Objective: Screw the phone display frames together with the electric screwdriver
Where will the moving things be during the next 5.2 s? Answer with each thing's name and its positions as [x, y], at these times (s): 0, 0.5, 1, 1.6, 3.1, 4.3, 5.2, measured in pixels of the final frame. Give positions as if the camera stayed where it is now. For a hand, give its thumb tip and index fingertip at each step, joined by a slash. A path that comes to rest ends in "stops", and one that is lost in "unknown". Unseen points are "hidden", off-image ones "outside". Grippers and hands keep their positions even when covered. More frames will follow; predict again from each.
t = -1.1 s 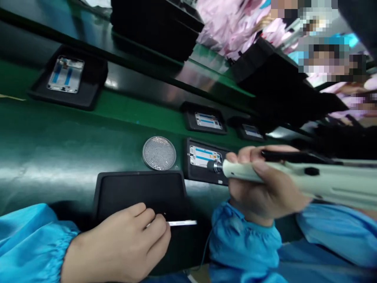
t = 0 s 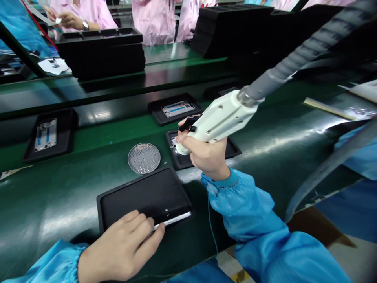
white electric screwdriver: [218, 120] [219, 122] [216, 121] [217, 120] [221, 118] [223, 116] [239, 105]
black tray: [144, 204] [144, 204] [144, 204] [144, 204] [148, 210] [103, 128] [92, 131]
phone display frame with blue strips: [162, 224] [163, 226] [163, 227] [164, 227] [149, 204] [103, 124] [93, 126]
black tray: [175, 108] [175, 108] [175, 108] [175, 108] [175, 108] [175, 108] [140, 131]
phone display frame with blue strips: [177, 108] [177, 108] [177, 108] [177, 108] [177, 108] [177, 108] [140, 130]
left hand: [151, 239]/[163, 226] [151, 237]/[168, 224] [150, 236]/[171, 225] [152, 235]/[175, 224] [138, 186]/[139, 181] [101, 121]/[96, 116] [118, 162]/[119, 157]
right hand: [179, 137]/[181, 131] [178, 137]/[181, 134] [178, 137]/[181, 130] [178, 138]/[182, 134] [185, 129]/[188, 124] [195, 118]/[205, 111] [208, 110]/[214, 106]

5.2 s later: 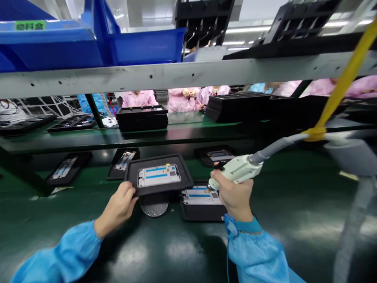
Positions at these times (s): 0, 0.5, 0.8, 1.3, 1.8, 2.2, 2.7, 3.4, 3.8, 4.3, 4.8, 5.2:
white electric screwdriver: [237, 171] [227, 175] [202, 182] [162, 176] [159, 177] [161, 188] [160, 211] [152, 214] [152, 214] [151, 215] [192, 196] [216, 194]
black tray: [158, 175] [154, 224] [151, 262] stops
phone display frame with blue strips: [158, 175] [154, 230] [151, 271] [162, 257] [164, 259] [160, 258] [158, 259] [159, 259] [160, 259] [160, 260] [157, 252] [161, 267]
right hand: [211, 169]/[217, 167] [200, 175]/[209, 174] [177, 182]/[184, 178] [151, 182]/[154, 177] [150, 184]/[152, 179] [158, 190]/[156, 181] [154, 221]/[149, 208] [151, 220]/[147, 208] [151, 221]/[147, 209] [149, 223]/[146, 216] [185, 191]/[186, 184] [194, 192]/[198, 185]

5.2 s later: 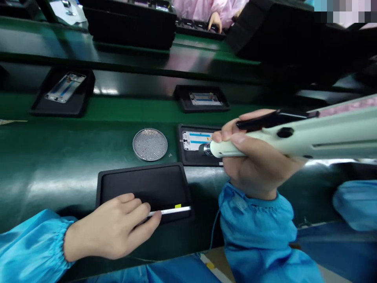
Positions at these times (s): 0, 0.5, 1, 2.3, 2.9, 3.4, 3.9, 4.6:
white electric screwdriver: [300, 138] [338, 132] [340, 128] [334, 124] [282, 119] [260, 117] [246, 112] [280, 104]
black tray: [144, 195] [144, 195] [144, 195] [144, 195] [150, 202] [118, 106] [114, 98] [114, 98]
phone display frame with blue strips: [162, 211] [156, 207] [155, 211] [147, 193] [146, 207] [117, 100] [113, 94] [113, 94]
black tray: [202, 98] [202, 98] [202, 98] [202, 98] [202, 98] [202, 98] [185, 91] [167, 115]
phone display frame with blue strips: [205, 98] [205, 98] [205, 98] [205, 98] [205, 98] [205, 98] [187, 88] [180, 108]
left hand: [143, 220]/[159, 213] [143, 221]/[157, 212] [142, 219]/[164, 213] [147, 190]/[157, 184] [128, 195]/[140, 192] [110, 94]/[105, 89] [163, 110]/[162, 102] [122, 145]/[123, 141]

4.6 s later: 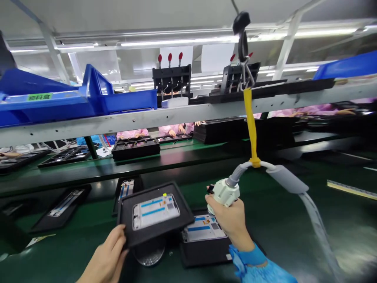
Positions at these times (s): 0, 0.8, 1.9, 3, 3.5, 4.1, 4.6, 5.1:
white electric screwdriver: [224, 194] [208, 204] [163, 210] [147, 255] [145, 256] [147, 260] [199, 230] [215, 221]
black tray: [155, 213] hidden outside stops
phone display frame with blue strips: [156, 211] hidden outside outside outside outside outside outside
right hand: [207, 193]/[209, 192] [190, 208]/[194, 197] [152, 215]/[155, 209] [142, 268]/[140, 252] [141, 271]/[140, 254] [141, 275]/[138, 261] [184, 227]/[186, 214] [185, 227]/[187, 214]

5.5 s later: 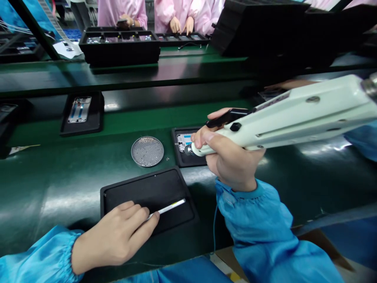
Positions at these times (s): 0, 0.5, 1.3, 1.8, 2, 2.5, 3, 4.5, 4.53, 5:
white electric screwdriver: [283, 120] [283, 121] [280, 121] [275, 120] [273, 119] [265, 122] [269, 121] [265, 122] [265, 121] [280, 117]
black tray: [148, 203] [148, 203] [148, 203] [148, 203] [148, 203] [148, 203] [148, 203] [148, 203] [148, 203] [149, 211]
phone display frame with blue strips: [160, 211] [160, 215] [161, 216] [162, 216] [163, 217] [163, 218] [164, 218] [151, 210] [151, 210] [149, 209]
left hand: [143, 225]/[158, 215] [142, 225]/[163, 215] [144, 224]/[169, 212] [149, 230]/[163, 218] [150, 231]/[164, 218] [148, 230]/[165, 216] [148, 229]/[168, 217] [149, 194]/[150, 175] [148, 193]/[150, 174] [139, 181]/[141, 183]
right hand: [204, 135]/[214, 118] [202, 134]/[214, 118] [202, 134]/[212, 119] [203, 133]/[213, 118] [203, 134]/[211, 119] [203, 134]/[211, 119] [201, 134]/[209, 119] [201, 131]/[210, 119] [201, 131]/[210, 119] [211, 125]/[223, 112]

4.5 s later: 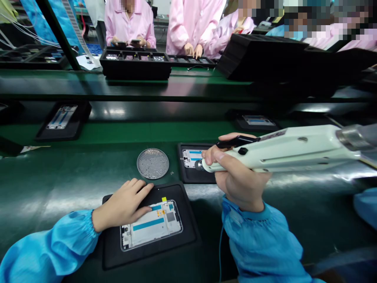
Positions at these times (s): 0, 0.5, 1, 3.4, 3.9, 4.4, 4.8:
white electric screwdriver: [280, 151] [295, 148] hidden [270, 124] [307, 117] [234, 137] [184, 135]
black tray: [150, 225] [150, 226] [142, 178] [125, 122] stops
phone display frame with blue strips: [151, 225] [150, 222] [140, 170] [124, 117] stops
black tray: [254, 120] [254, 120] [254, 120] hidden [148, 185] [150, 223] [153, 215]
phone display frame with blue strips: [257, 120] [257, 120] [257, 120] hidden [152, 181] [150, 229] [149, 212]
left hand: [151, 205]/[154, 186] [143, 192]/[144, 193] [128, 153]/[128, 154] unknown
right hand: [213, 151]/[223, 140] [224, 146]/[237, 136] unknown

